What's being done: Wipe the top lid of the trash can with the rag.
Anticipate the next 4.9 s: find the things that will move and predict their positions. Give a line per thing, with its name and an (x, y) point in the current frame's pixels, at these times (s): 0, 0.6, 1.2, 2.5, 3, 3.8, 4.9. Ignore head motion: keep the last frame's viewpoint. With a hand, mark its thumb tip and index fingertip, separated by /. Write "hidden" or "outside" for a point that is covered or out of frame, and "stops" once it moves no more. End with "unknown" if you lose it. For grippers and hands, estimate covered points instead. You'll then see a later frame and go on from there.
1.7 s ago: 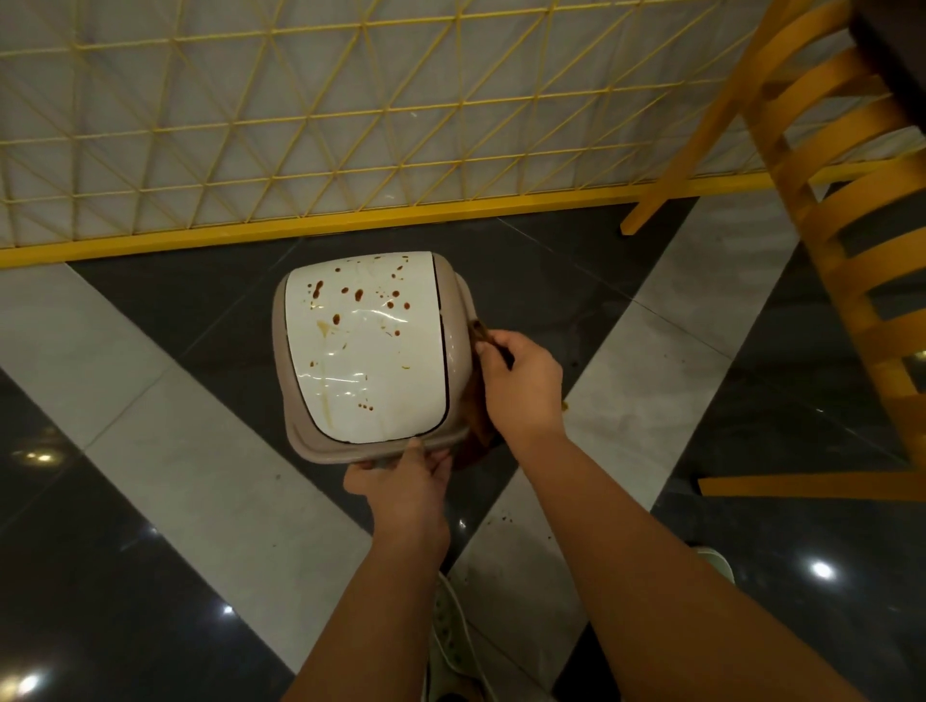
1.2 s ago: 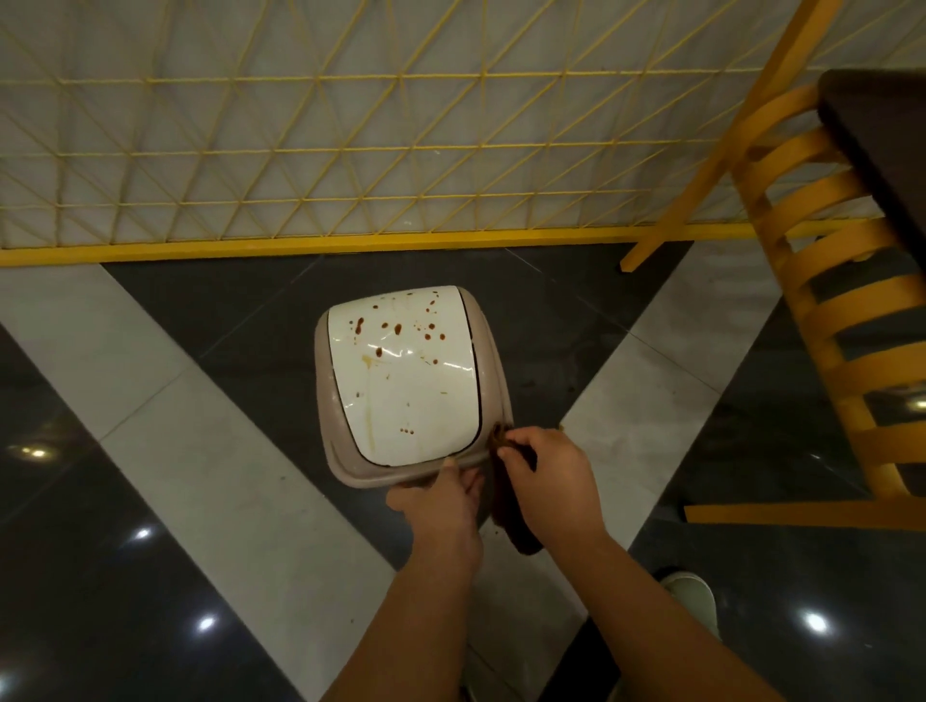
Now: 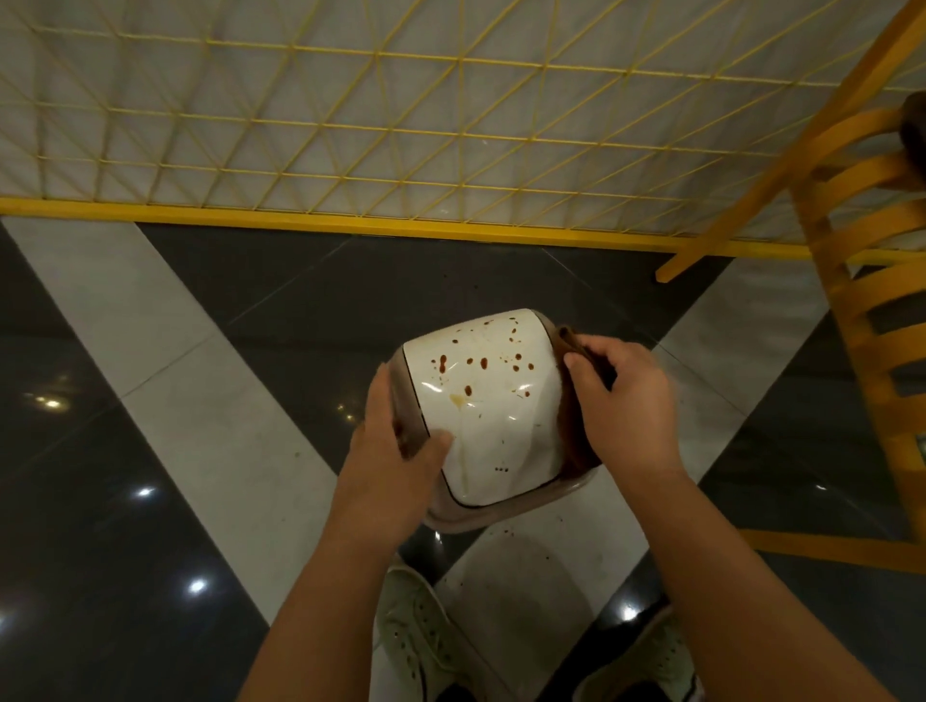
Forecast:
dark brown rag: (576, 405) (559, 406) (493, 392) (549, 460) (524, 391) (444, 373) (475, 423)
left hand: (454, 430)/(391, 354) (453, 459)/(418, 348) (450, 450)/(421, 344) (453, 461)/(421, 345) (454, 458)/(422, 345) (452, 451)/(414, 341) (443, 468)/(402, 367)
right hand: (577, 350)/(577, 328) (558, 354)/(564, 328) (461, 393)/(462, 368) (536, 418)/(528, 393) (545, 356)/(539, 330) (463, 430)/(453, 371) (495, 463)/(491, 417)

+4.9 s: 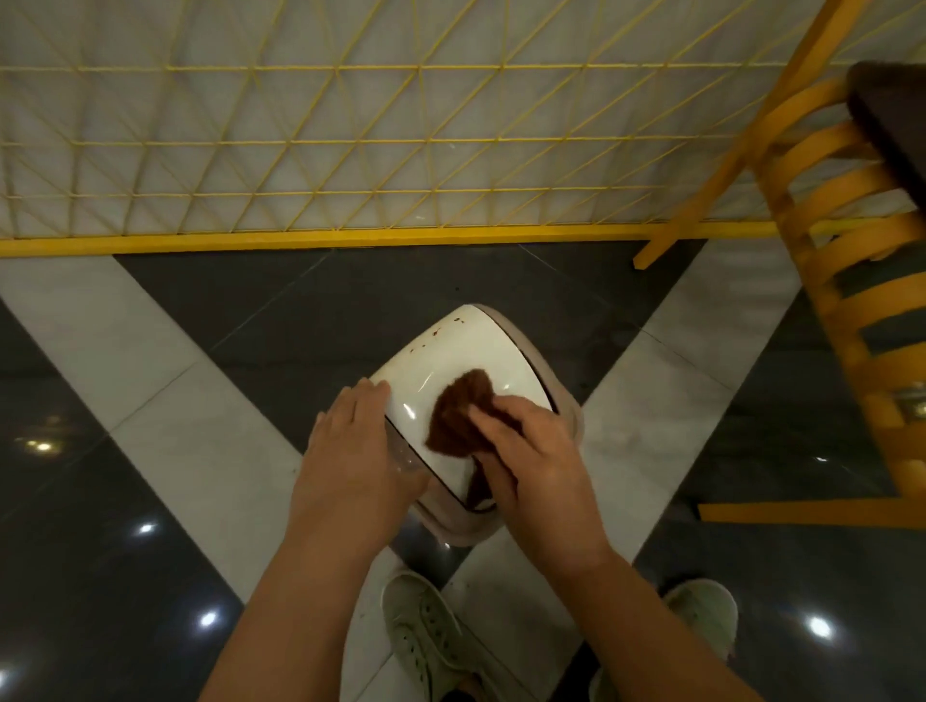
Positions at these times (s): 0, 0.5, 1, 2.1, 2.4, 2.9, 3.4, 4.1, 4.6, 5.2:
small beige trash can with white swing lid: (470, 415) (479, 400) (486, 403) (490, 403) (491, 402) (489, 401) (500, 411) (510, 421) (512, 423) (490, 419)
dark brown rag: (462, 420) (493, 417) (540, 423) (531, 482) (530, 440) (527, 435) (557, 450) (540, 513) (562, 494) (582, 388)
left hand: (433, 467)/(385, 371) (461, 448)/(417, 341) (457, 454)/(418, 350) (466, 431)/(418, 352) (467, 427)/(416, 349) (466, 425)/(415, 346) (471, 427)/(427, 348) (476, 430)/(437, 348) (475, 429)/(440, 346) (473, 463)/(396, 405)
right hand: (485, 457)/(477, 412) (514, 447)/(507, 399) (557, 440)/(551, 404) (541, 491)/(538, 450) (546, 422)/(544, 413) (544, 411)/(542, 424) (568, 435)/(565, 420) (534, 585)/(527, 517) (584, 531)/(568, 480) (586, 377)/(586, 351)

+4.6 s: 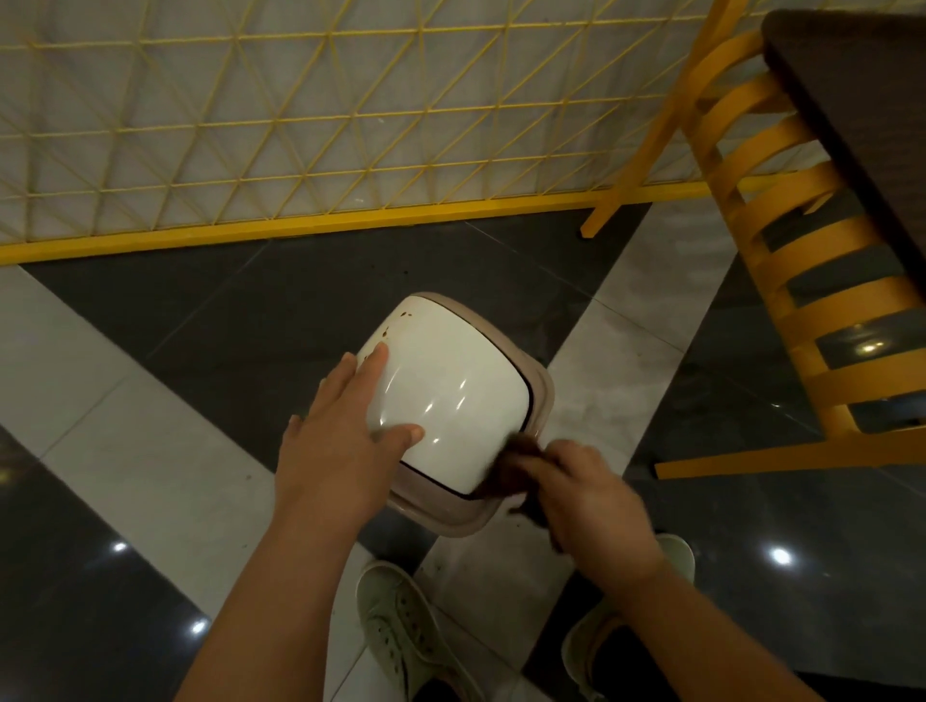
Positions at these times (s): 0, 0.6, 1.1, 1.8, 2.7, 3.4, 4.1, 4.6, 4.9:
small beige trash can with white swing lid: (451, 410) (427, 408) (402, 442) (400, 437) (393, 451) (391, 448) (371, 457) stops
dark brown rag: (512, 473) (523, 366) (523, 486) (498, 455) (505, 442) (499, 466) (484, 512) (479, 496) (435, 478)
left hand: (414, 419)/(371, 337) (411, 456)/(330, 402) (337, 414)/(305, 358) (402, 440)/(329, 355) (439, 451)/(352, 337) (438, 459)/(347, 334) (434, 496)/(344, 351) (431, 490)/(350, 348) (429, 485)/(350, 346)
right hand: (536, 507)/(517, 459) (526, 354)/(526, 328) (536, 475)/(514, 444) (510, 437)/(505, 404) (517, 432)/(505, 396) (515, 457)/(509, 431) (491, 476)/(483, 445) (484, 464)/(472, 440) (449, 467)/(436, 436)

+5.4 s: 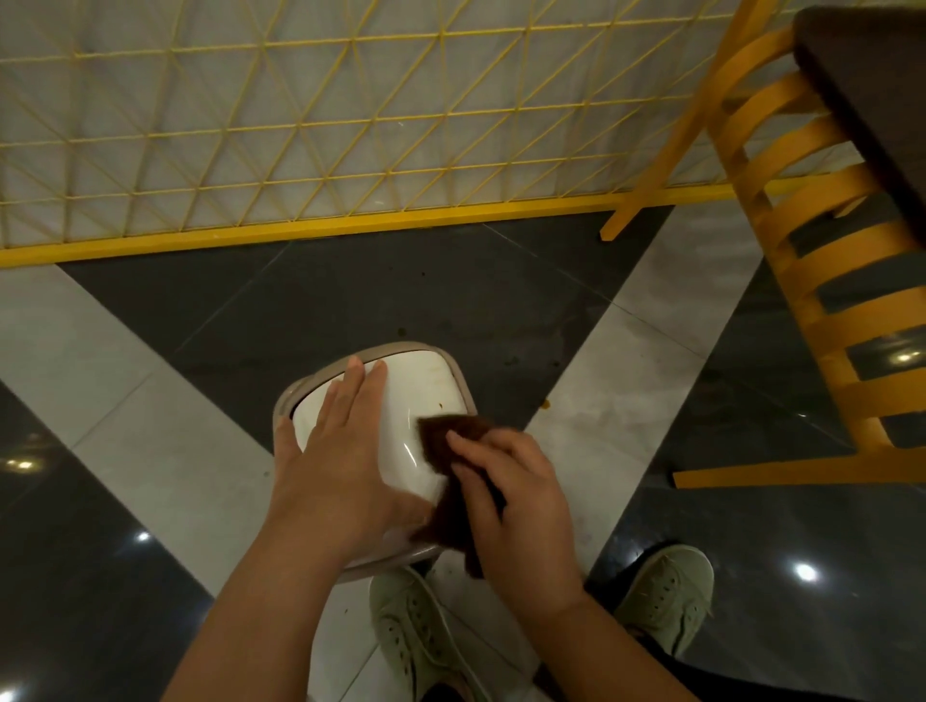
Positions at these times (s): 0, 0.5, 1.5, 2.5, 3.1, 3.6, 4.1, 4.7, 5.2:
dark brown rag: (450, 478) (450, 497) (438, 480) (437, 471) (431, 477) (458, 518) (458, 524) (464, 467) (481, 607)
left hand: (439, 492)/(372, 348) (441, 495)/(371, 347) (427, 498)/(339, 364) (424, 496)/(343, 362) (424, 492)/(340, 361) (428, 499)/(341, 361) (424, 502)/(343, 364) (426, 500)/(345, 363) (444, 493)/(351, 360)
right hand: (464, 468)/(450, 433) (465, 487)/(447, 454) (444, 479)/(429, 443) (448, 459)/(435, 430) (439, 463)/(428, 433) (463, 467)/(456, 443) (457, 492)/(451, 471) (470, 413)/(465, 397) (476, 582)/(473, 564)

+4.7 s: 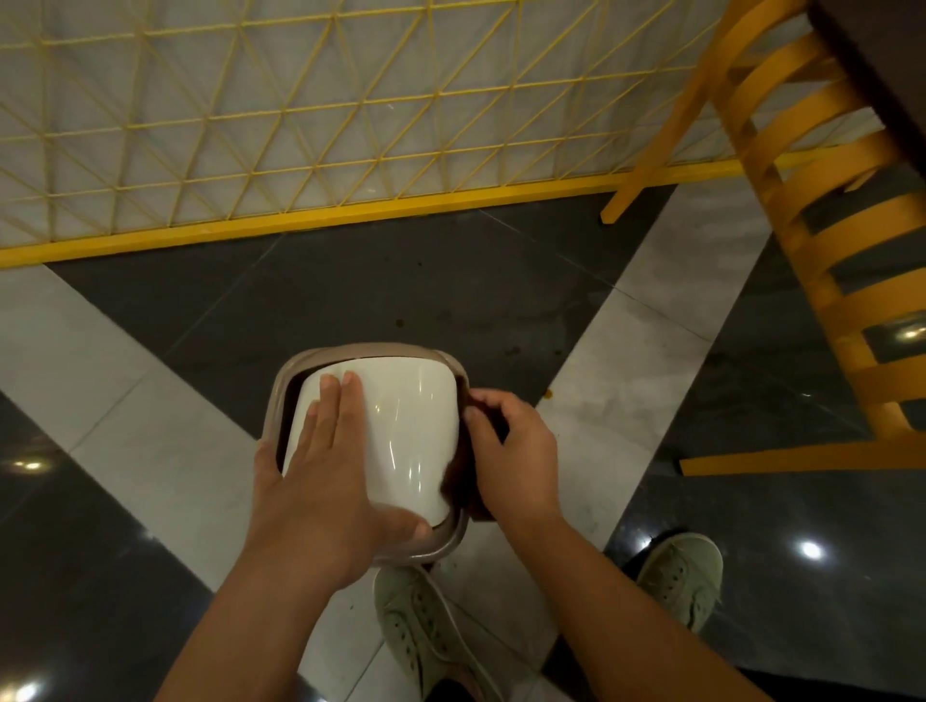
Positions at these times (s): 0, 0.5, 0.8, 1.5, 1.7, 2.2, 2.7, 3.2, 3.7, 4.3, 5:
small beige trash can with white swing lid: (370, 449) (379, 447) (400, 400) (437, 409) (446, 413) (448, 418) (452, 417) (453, 417) (445, 417) (443, 381) (442, 372)
dark brown rag: (464, 463) (485, 607) (478, 540) (499, 478) (530, 416) (407, 388) (520, 487) (501, 510) (461, 354) (541, 414) (540, 407)
left hand: (426, 500)/(336, 361) (444, 492)/(342, 357) (486, 410)/(344, 339) (348, 388)/(321, 346) (367, 437)/(339, 373) (374, 341)/(399, 320) (373, 340)/(400, 319) (391, 343)/(402, 321) (401, 374)/(370, 328) (394, 331)/(378, 288) (398, 319)/(370, 266)
right hand: (470, 408)/(464, 391) (480, 581)/(477, 563) (491, 480)/(482, 474) (531, 428)/(534, 403) (554, 369)/(553, 338) (428, 426)/(410, 387) (540, 505)/(521, 480) (519, 539)/(496, 506) (484, 374)/(466, 335) (558, 386)/(558, 350) (561, 371)/(562, 339)

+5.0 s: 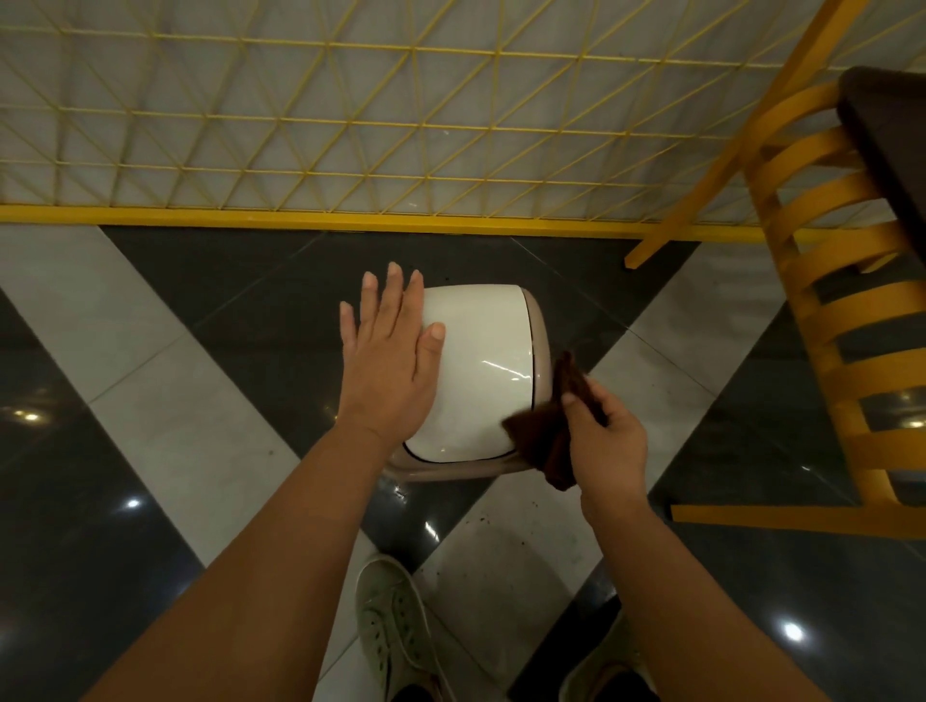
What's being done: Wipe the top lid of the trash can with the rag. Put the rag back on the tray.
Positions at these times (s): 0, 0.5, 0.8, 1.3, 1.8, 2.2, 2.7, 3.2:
dark brown rag: (548, 426) (513, 420) (542, 427) (550, 391) (573, 357) (635, 294) outside outside
left hand: (433, 321)/(414, 271) (539, 379)/(526, 352) (523, 411)/(523, 385) (487, 340)/(498, 335) (560, 347)/(544, 328) (591, 261)/(575, 225) outside outside
right hand: (572, 394)/(578, 365) (534, 408)/(533, 329) (588, 420)/(606, 328) (580, 353)/(578, 343) (641, 277)/(609, 294) (714, 256)/(697, 247) outside outside

